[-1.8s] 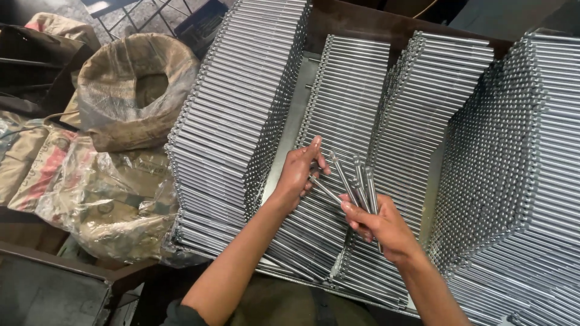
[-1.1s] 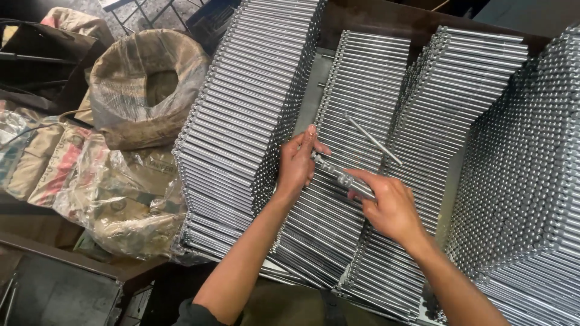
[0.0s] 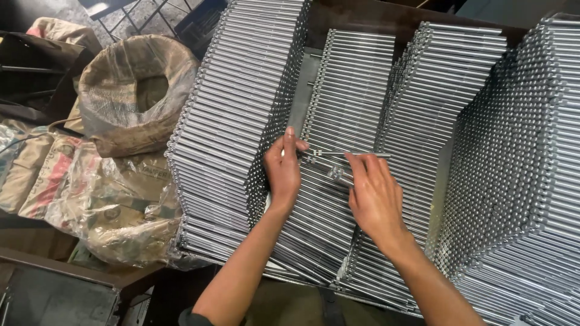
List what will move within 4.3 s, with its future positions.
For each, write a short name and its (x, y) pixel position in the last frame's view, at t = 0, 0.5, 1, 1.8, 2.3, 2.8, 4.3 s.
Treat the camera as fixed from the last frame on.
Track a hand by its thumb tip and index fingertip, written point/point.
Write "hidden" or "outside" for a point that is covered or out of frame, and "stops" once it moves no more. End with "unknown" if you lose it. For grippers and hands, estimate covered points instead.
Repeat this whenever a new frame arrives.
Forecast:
small metal ring gauge: (294, 152) (295, 156) hidden hidden (301, 110) hidden hidden
bunch of steel rods: (339, 172) (324, 184) (338, 177) (343, 166) (350, 120) hidden hidden
left hand: (290, 130)/(307, 150) (286, 129)/(306, 147) (296, 136)/(311, 155) (303, 138)/(312, 154) (318, 113)/(309, 77) (324, 108)/(318, 76) (298, 283)/(297, 272)
right hand: (353, 191)/(343, 161) (327, 192)/(316, 179) (350, 190)/(341, 171) (342, 176)/(334, 158) (348, 134)/(352, 111) (364, 107)/(395, 75) (419, 142)/(462, 136)

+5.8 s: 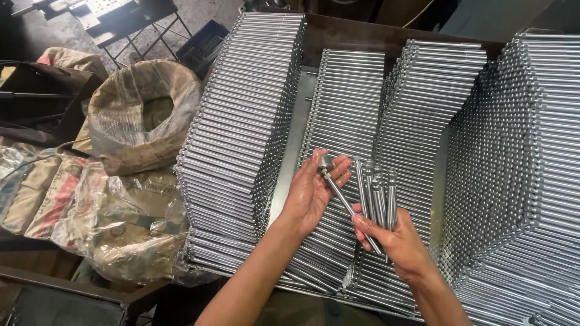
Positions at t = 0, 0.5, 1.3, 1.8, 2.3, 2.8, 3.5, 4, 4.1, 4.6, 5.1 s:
small metal ring gauge: (325, 164) (316, 162) hidden hidden hidden (304, 164) hidden hidden hidden hidden hidden
bunch of steel rods: (374, 204) (354, 195) (351, 169) (343, 180) (340, 187) (331, 184) (347, 179) (350, 175) (358, 173) (362, 182) (349, 189)
left hand: (318, 152)/(326, 153) (304, 156)/(317, 149) (287, 136)/(311, 148) (306, 149)/(316, 174) (300, 141)/(311, 165) (302, 147)/(312, 171) (309, 145)/(315, 171) (295, 142)/(312, 159) (306, 140)/(319, 159) (302, 140)/(320, 158) (309, 142)/(314, 169)
right hand: (353, 219)/(349, 212) (340, 211)/(337, 205) (364, 184)/(361, 170) (334, 204)/(338, 204) (347, 210)/(338, 198) (335, 202)/(329, 193) (335, 198)/(331, 195) (351, 180)/(340, 162) (339, 175)/(337, 165) (336, 184)/(336, 185) (332, 207)/(340, 217)

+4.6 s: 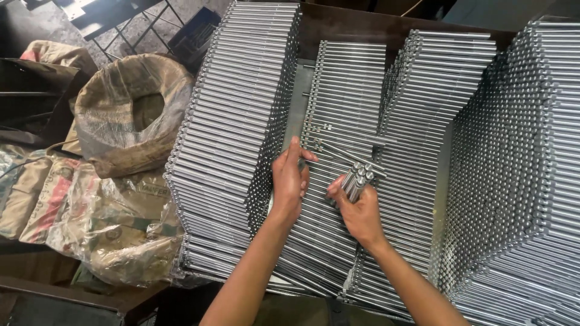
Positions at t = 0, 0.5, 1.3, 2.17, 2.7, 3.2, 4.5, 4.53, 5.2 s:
bunch of steel rods: (356, 182) (341, 192) (340, 190) (330, 205) (337, 182) (328, 210) (328, 213) (328, 213) (329, 199)
left hand: (293, 138)/(312, 158) (300, 141)/(306, 169) (292, 154)/(302, 182) (301, 159)/(312, 185) (282, 148)/(298, 170) (301, 164)/(311, 192) (298, 164)/(318, 184) (298, 163)/(316, 187) (292, 161)/(316, 188)
right hand: (329, 184)/(329, 185) (324, 210)/(332, 220) (323, 211)/(332, 226) (341, 220)/(332, 218) (363, 193)/(351, 178) (323, 220)/(317, 216) (328, 227)/(324, 201) (328, 224)/(322, 203) (332, 208)/(323, 196)

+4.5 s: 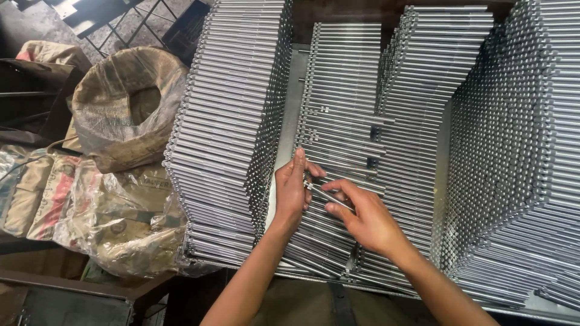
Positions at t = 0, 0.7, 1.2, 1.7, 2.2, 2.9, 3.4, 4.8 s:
small metal ring gauge: hidden hidden hidden (290, 149) (300, 120) (295, 119) (299, 133) (298, 170)
bunch of steel rods: (332, 197) (332, 183) (331, 188) (344, 162) hidden hidden hidden hidden
bunch of steel rods: hidden hidden hidden hidden hidden hidden (425, 44) (448, 98)
left hand: (299, 148)/(318, 172) (293, 147)/(318, 172) (292, 160)/(318, 182) (309, 137)/(298, 118) (314, 119)/(300, 91) (310, 102)/(306, 92) (320, 119)/(318, 117) (316, 159)/(318, 159)
right hand: (331, 207)/(324, 187) (335, 191)/(326, 180) (331, 205)/(317, 195) (338, 172)/(328, 151) (367, 122)/(402, 102) (441, 43)/(484, 27) (387, 57)/(413, 22) (444, 68)/(497, 52)

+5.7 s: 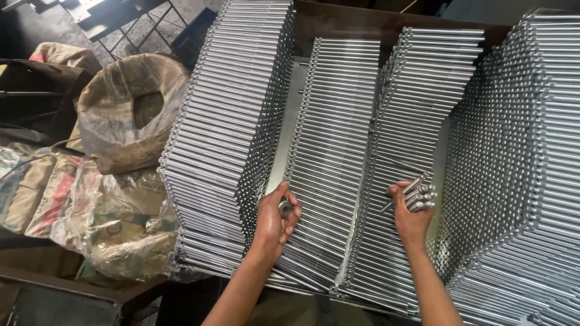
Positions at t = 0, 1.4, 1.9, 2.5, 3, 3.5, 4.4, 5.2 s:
small metal ring gauge: (285, 208) hidden (281, 178) hidden hidden hidden hidden hidden
bunch of steel rods: (417, 196) (323, 209) (323, 209) (329, 194) (328, 208) (323, 203) (332, 201) (314, 216)
left hand: (283, 181)/(293, 200) (289, 161)/(297, 183) (291, 158)/(301, 182) (287, 158)/(302, 168) (308, 165)/(305, 191) (290, 160)/(302, 177) (281, 156)/(296, 173) (274, 178)/(289, 199)
right hand: (393, 184)/(398, 183) (327, 226)/(319, 212) (351, 231)/(337, 200) (361, 213)/(341, 184) (319, 229)/(319, 230) (336, 221)/(327, 204) (361, 212)/(343, 195) (320, 230)/(314, 222)

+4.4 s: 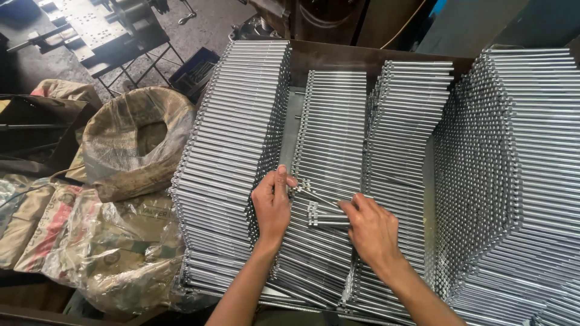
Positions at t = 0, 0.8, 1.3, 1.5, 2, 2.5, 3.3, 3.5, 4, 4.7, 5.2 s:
small metal ring gauge: hidden hidden hidden hidden hidden hidden (276, 207) (280, 200) (287, 186) (282, 191) (278, 197)
bunch of steel rods: (330, 212) (315, 225) (313, 233) (312, 238) (309, 230) (307, 228) (312, 228) (309, 231) (325, 217) hidden hidden
left hand: (283, 169)/(297, 185) (276, 190)/(291, 211) (287, 198)/(298, 220) (284, 199)/(293, 223) (277, 195)/(289, 220) (283, 192)/(296, 216) (284, 185)/(298, 207) (288, 191)/(301, 215) (296, 183)/(289, 164) (298, 187)/(291, 162) (298, 189)/(293, 170)
right hand: (358, 221)/(340, 206) (322, 238)/(315, 231) (315, 243)/(312, 234) (315, 246)/(312, 246) (313, 242)/(306, 241) (313, 237)/(315, 241) (316, 232)/(305, 226) (314, 233)/(305, 226) (336, 206)/(379, 179) (381, 185)/(410, 158) (375, 161)/(406, 140)

